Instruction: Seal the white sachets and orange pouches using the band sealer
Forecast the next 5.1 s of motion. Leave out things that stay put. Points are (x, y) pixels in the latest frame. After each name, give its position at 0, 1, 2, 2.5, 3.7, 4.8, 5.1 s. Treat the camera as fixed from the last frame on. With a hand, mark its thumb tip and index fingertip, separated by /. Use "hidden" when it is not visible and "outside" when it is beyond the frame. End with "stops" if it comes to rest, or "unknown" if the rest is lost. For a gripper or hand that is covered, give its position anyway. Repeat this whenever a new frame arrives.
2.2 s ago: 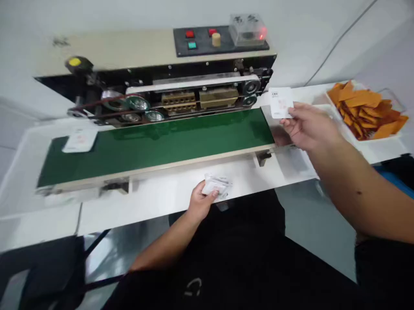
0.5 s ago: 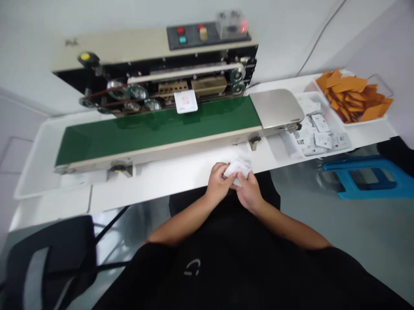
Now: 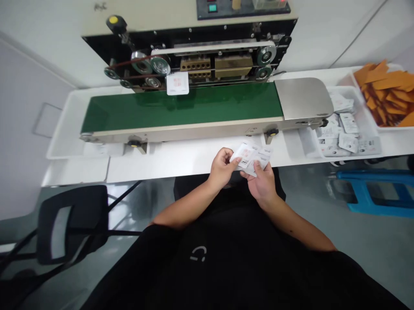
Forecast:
small stack of white sachets: (251, 158) (242, 162) (213, 148) (216, 151) (240, 165) (231, 156) (224, 155)
white sachet: hidden hidden (256, 56) (113, 79) stops
white sachet: hidden hidden hidden hidden hidden (252, 153) (275, 134)
left hand: (242, 157)/(233, 158) (242, 163)/(241, 159) (207, 145)/(209, 145) (212, 147)/(215, 146) (235, 160)/(232, 160) (228, 154)/(229, 152) (219, 151)/(220, 150)
right hand: (255, 160)/(256, 156) (245, 162)/(240, 163) (279, 80)/(279, 75) (271, 126)/(275, 118) (248, 165)/(246, 160) (250, 161)/(258, 155) (273, 145)/(289, 127)

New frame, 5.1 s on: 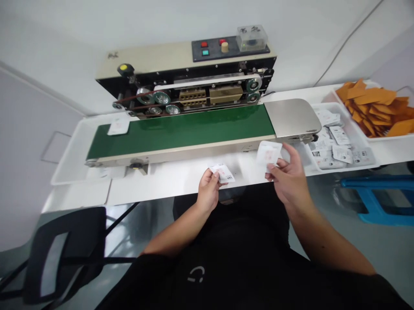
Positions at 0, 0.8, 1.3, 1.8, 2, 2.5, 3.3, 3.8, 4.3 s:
small stack of white sachets: (223, 174) (235, 181) (226, 176) (224, 177) (222, 179) (222, 173) (230, 168) (239, 176) (269, 102)
white sachet: (268, 153) (237, 169) (276, 108) (265, 93) (253, 96) (228, 101) stops
left hand: (217, 171)/(218, 169) (231, 178)/(234, 179) (220, 172)/(222, 175) (217, 171)/(219, 173) (215, 173)/(217, 174) (215, 170)/(216, 171) (231, 174)/(220, 164) (240, 178)/(235, 179) (230, 178)/(230, 177)
right hand: (268, 163)/(282, 144) (242, 178)/(242, 173) (280, 117)/(284, 118) (270, 104)/(270, 102) (259, 101)/(260, 103) (256, 146)/(256, 144) (240, 183)/(239, 177) (239, 182)/(240, 181) (282, 114)/(281, 113)

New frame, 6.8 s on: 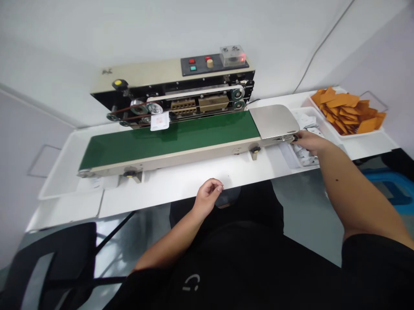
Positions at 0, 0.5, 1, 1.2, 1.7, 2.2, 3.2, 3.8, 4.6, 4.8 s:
bunch of white sachets: hidden hidden (310, 139) (330, 128) (245, 171) (231, 177) (219, 173) (217, 174) (228, 180) (228, 182)
white sachet: hidden hidden hidden hidden hidden (233, 161) (221, 98) (182, 119) stops
left hand: (222, 186)/(221, 188) (220, 186)/(220, 188) (219, 184)/(218, 187) (228, 183)/(227, 185) (239, 172)/(241, 167) (225, 169)/(229, 168) (213, 171)/(215, 169) (211, 172)/(213, 169) (226, 178)/(224, 172) (230, 181)/(226, 174)

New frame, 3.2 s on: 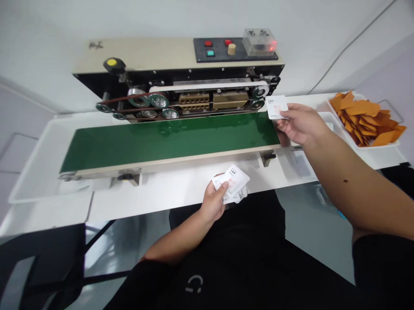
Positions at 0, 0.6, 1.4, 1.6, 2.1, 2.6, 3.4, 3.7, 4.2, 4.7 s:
bunch of white sachets: (232, 183) (229, 184) (242, 193) (242, 195) (241, 196) (226, 187) (220, 184) (220, 183) (221, 185) (239, 195)
white sachet: (277, 107) (213, 133) (213, 133) (213, 133) (213, 133) (213, 133) (213, 133) (213, 133) hidden hidden
white sachet: hidden hidden (255, 188) (257, 193) (289, 193) (300, 186) (273, 109) (262, 110) (123, 130) (123, 130)
left hand: (227, 182)/(226, 177) (224, 183)/(223, 177) (242, 191)/(236, 181) (245, 195)/(238, 184) (244, 194)/(238, 184) (227, 186)/(223, 177) (221, 183)/(219, 175) (221, 183)/(219, 175) (223, 184)/(220, 176) (243, 194)/(238, 185)
right hand: (277, 115)/(280, 109) (272, 117)/(275, 110) (251, 186)/(252, 185) (259, 184)/(258, 183) (279, 172)/(274, 174) (287, 168)/(287, 171) (279, 114)/(281, 115) (269, 109)/(272, 113) (268, 160)/(267, 156) (247, 195)/(244, 189)

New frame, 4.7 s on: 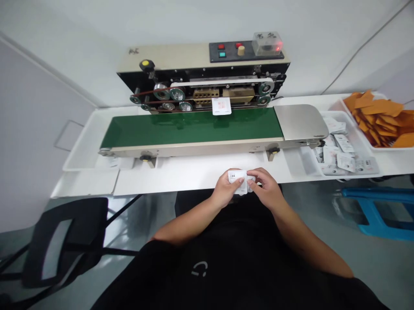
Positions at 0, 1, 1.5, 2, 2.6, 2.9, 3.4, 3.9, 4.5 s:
bunch of white sachets: (241, 181) (245, 185) (240, 184) (235, 177) (233, 174) (233, 176) (243, 175) (243, 178) (242, 181)
white sachet: hidden (249, 174) (290, 132) (283, 99) (262, 101) (248, 102) stops
left hand: (243, 178)/(240, 173) (249, 182)/(244, 176) (242, 179)/(238, 174) (237, 172)/(233, 169) (234, 171)/(231, 168) (234, 171)/(231, 168) (245, 172)/(239, 167) (247, 177)/(239, 173) (245, 179)/(238, 175)
right hand: (248, 181)/(245, 175) (253, 176)/(253, 176) (286, 137)/(287, 137) (286, 108)/(287, 108) (270, 102)/(270, 106) (272, 135)/(271, 133) (251, 178)/(250, 176) (249, 183)/(250, 180) (259, 178)/(264, 173)

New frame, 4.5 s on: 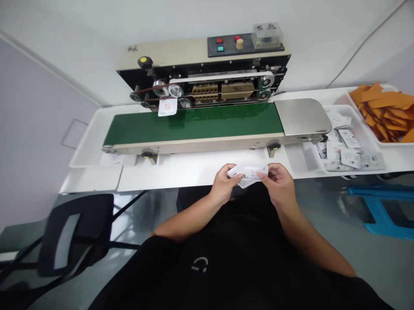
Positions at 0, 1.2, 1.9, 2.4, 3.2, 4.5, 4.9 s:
bunch of white sachets: (241, 177) (228, 165) (224, 163) (234, 166) (245, 173) (264, 148) (284, 95)
white sachet: (257, 172) (271, 79) (142, 95) stops
left hand: (244, 174)/(237, 171) (230, 163)/(224, 162) (225, 160)/(220, 160) (230, 162)/(227, 164) (241, 173)/(237, 171) (230, 172)/(231, 162) (227, 167)/(229, 162)
right hand: (258, 173)/(264, 169) (291, 108)/(300, 105) (270, 102)/(276, 103) (253, 166)/(254, 165) (250, 177)/(248, 181) (271, 153)/(274, 150) (288, 104)/(296, 101)

